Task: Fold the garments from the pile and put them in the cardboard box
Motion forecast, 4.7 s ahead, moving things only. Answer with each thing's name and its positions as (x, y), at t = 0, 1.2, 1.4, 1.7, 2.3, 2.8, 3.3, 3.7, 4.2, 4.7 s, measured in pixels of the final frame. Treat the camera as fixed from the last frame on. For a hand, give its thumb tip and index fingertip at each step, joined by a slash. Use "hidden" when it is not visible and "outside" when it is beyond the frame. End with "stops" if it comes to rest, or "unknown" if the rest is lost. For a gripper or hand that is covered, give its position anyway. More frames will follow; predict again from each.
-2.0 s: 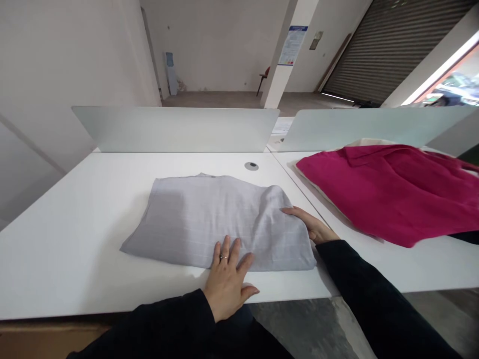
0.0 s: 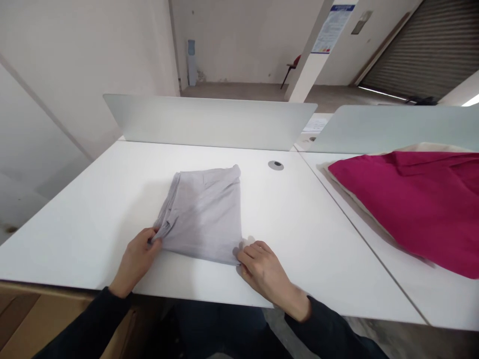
light grey garment: (204, 214) (224, 248) (223, 247) (223, 241) (222, 241) (220, 242) (220, 243) (214, 261) (217, 262) (185, 274)
left hand: (162, 237)/(157, 244) (233, 172)/(228, 178) (219, 172)/(216, 177) (202, 181)/(199, 187) (187, 223)/(181, 226) (192, 295)/(178, 316) (191, 286)/(181, 264) (148, 285)/(132, 269) (181, 322)/(191, 301) (172, 358)/(190, 313)
right hand: (247, 260)/(242, 266) (280, 269)/(273, 273) (279, 272)/(272, 276) (280, 273)/(272, 274) (280, 273)/(272, 274) (280, 273)/(272, 276) (279, 261)/(277, 254) (274, 299)/(268, 302) (238, 201)/(243, 193) unknown

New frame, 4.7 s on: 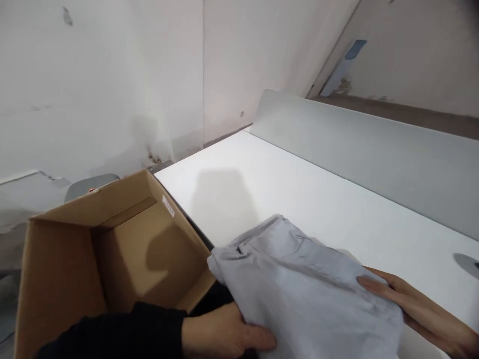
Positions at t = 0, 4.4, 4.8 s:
left hand: (288, 358)/(288, 327) (243, 217)/(250, 210) (342, 302)/(348, 309)

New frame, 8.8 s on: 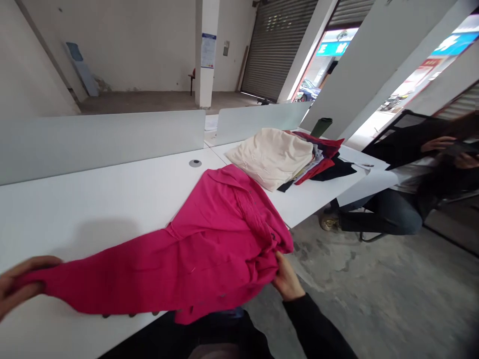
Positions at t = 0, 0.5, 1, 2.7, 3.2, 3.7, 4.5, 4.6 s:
magenta button-up shirt: (210, 249) (269, 257) (204, 207) hidden hidden hidden (149, 152) (147, 150)

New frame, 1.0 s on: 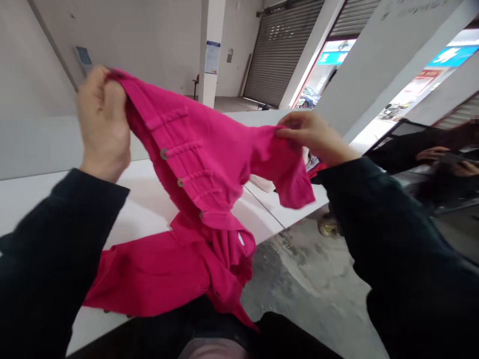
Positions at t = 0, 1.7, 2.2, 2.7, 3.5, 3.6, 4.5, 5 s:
magenta button-up shirt: (202, 204) hidden hidden hidden (153, 148) (152, 147) hidden hidden

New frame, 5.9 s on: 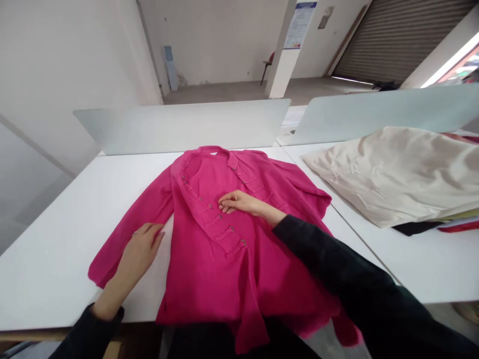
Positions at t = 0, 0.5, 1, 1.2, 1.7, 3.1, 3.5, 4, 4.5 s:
magenta button-up shirt: (232, 237) (227, 232) (224, 229) (224, 229) (228, 230) (241, 231) (240, 231) (236, 232) (235, 232)
left hand: (167, 234)/(168, 230) (179, 244)/(178, 234) (181, 243)/(180, 234) (181, 243)/(180, 234) (177, 241)/(178, 231) (169, 254)/(168, 253) (168, 288)/(171, 269) (159, 281)/(163, 264) (232, 217)/(234, 209)
right hand: (219, 204)/(218, 207) (189, 165)/(192, 163) (180, 156)/(180, 151) (181, 155)/(183, 148) (220, 151)/(222, 147) (254, 321)/(245, 288) (252, 324)/(254, 313) (264, 353)/(254, 350) (336, 329)/(322, 322)

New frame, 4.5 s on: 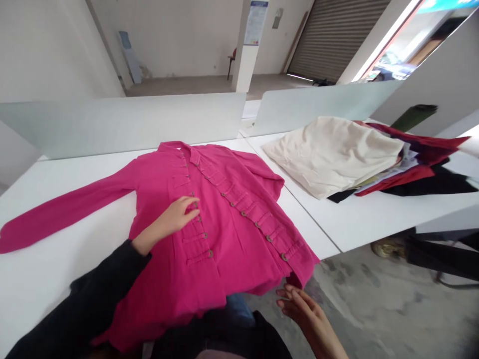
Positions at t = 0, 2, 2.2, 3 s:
left hand: (199, 210)/(201, 202) (185, 164)/(180, 160) (190, 175)/(187, 169) (187, 193)/(188, 185)

